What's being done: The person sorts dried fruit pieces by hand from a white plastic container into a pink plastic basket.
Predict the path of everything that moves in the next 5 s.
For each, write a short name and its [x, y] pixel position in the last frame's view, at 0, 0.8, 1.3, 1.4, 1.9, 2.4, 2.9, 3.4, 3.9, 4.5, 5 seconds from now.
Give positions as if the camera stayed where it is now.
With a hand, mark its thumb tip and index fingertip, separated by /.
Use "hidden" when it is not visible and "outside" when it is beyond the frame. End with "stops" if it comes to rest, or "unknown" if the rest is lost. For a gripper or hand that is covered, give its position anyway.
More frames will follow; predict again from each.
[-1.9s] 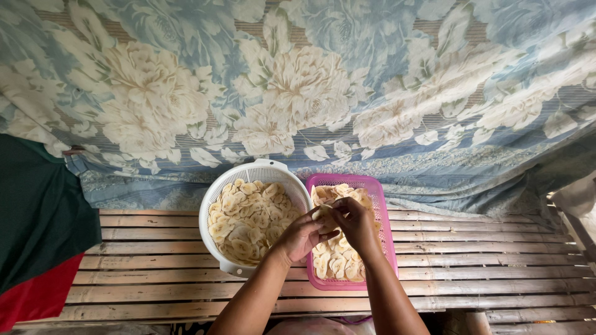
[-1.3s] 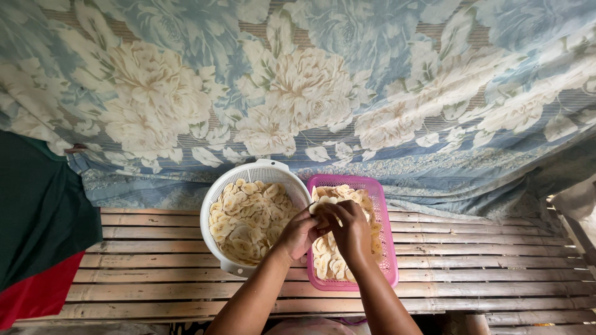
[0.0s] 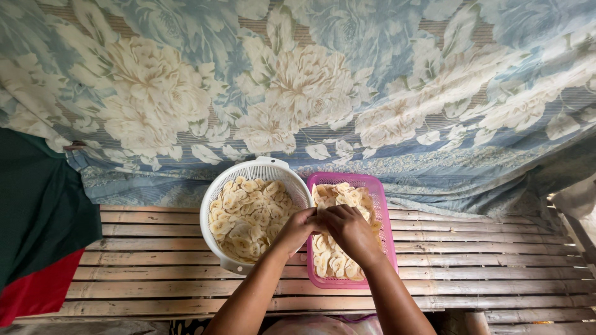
left hand: [324, 221]/[329, 214] [311, 206]/[317, 200] [321, 218]/[326, 208] [322, 220]/[327, 208] [321, 219]/[327, 206] [317, 220]/[321, 206] [318, 222]/[325, 205] [321, 213]/[322, 203] [324, 218]/[325, 206] [326, 226]/[327, 207] [310, 208]/[314, 201]
right hand: [322, 224]/[321, 213] [340, 206]/[338, 201] [322, 221]/[320, 208] [324, 219]/[322, 207] [325, 222]/[323, 209] [341, 200]/[339, 195] [323, 220]/[318, 208] [350, 193]/[347, 189] [350, 198]/[350, 195] [338, 205]/[337, 200] [343, 206]/[341, 200]

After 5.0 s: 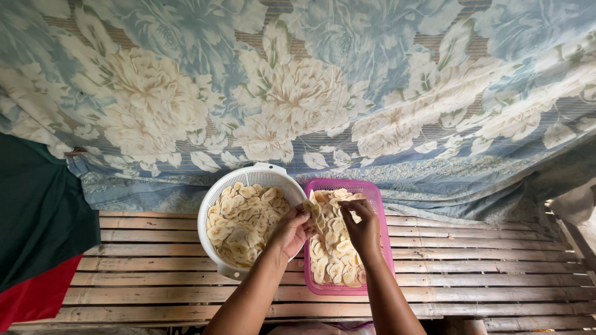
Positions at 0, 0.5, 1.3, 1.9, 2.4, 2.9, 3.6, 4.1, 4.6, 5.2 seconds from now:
clump of pale banana slices: [314, 214] [319, 210] [319, 212] [321, 214] [329, 210] [319, 210] [323, 221] [322, 212] [312, 208] [320, 212]
left hand: [308, 214]/[312, 207] [318, 224]/[314, 201] [315, 217]/[313, 204] [319, 221]/[322, 206] [323, 227]/[322, 208] [312, 212]/[314, 205] [319, 217]/[325, 214] [317, 214]/[320, 209] [304, 206]/[309, 201] [320, 220]/[322, 207]
right hand: [341, 212]/[339, 205] [322, 225]/[327, 214] [338, 211]/[337, 201] [345, 200]/[347, 196] [339, 204]/[338, 202] [341, 208]/[338, 203] [349, 219]/[343, 213] [320, 225]/[327, 215] [334, 229]/[337, 226] [327, 223]/[323, 211]

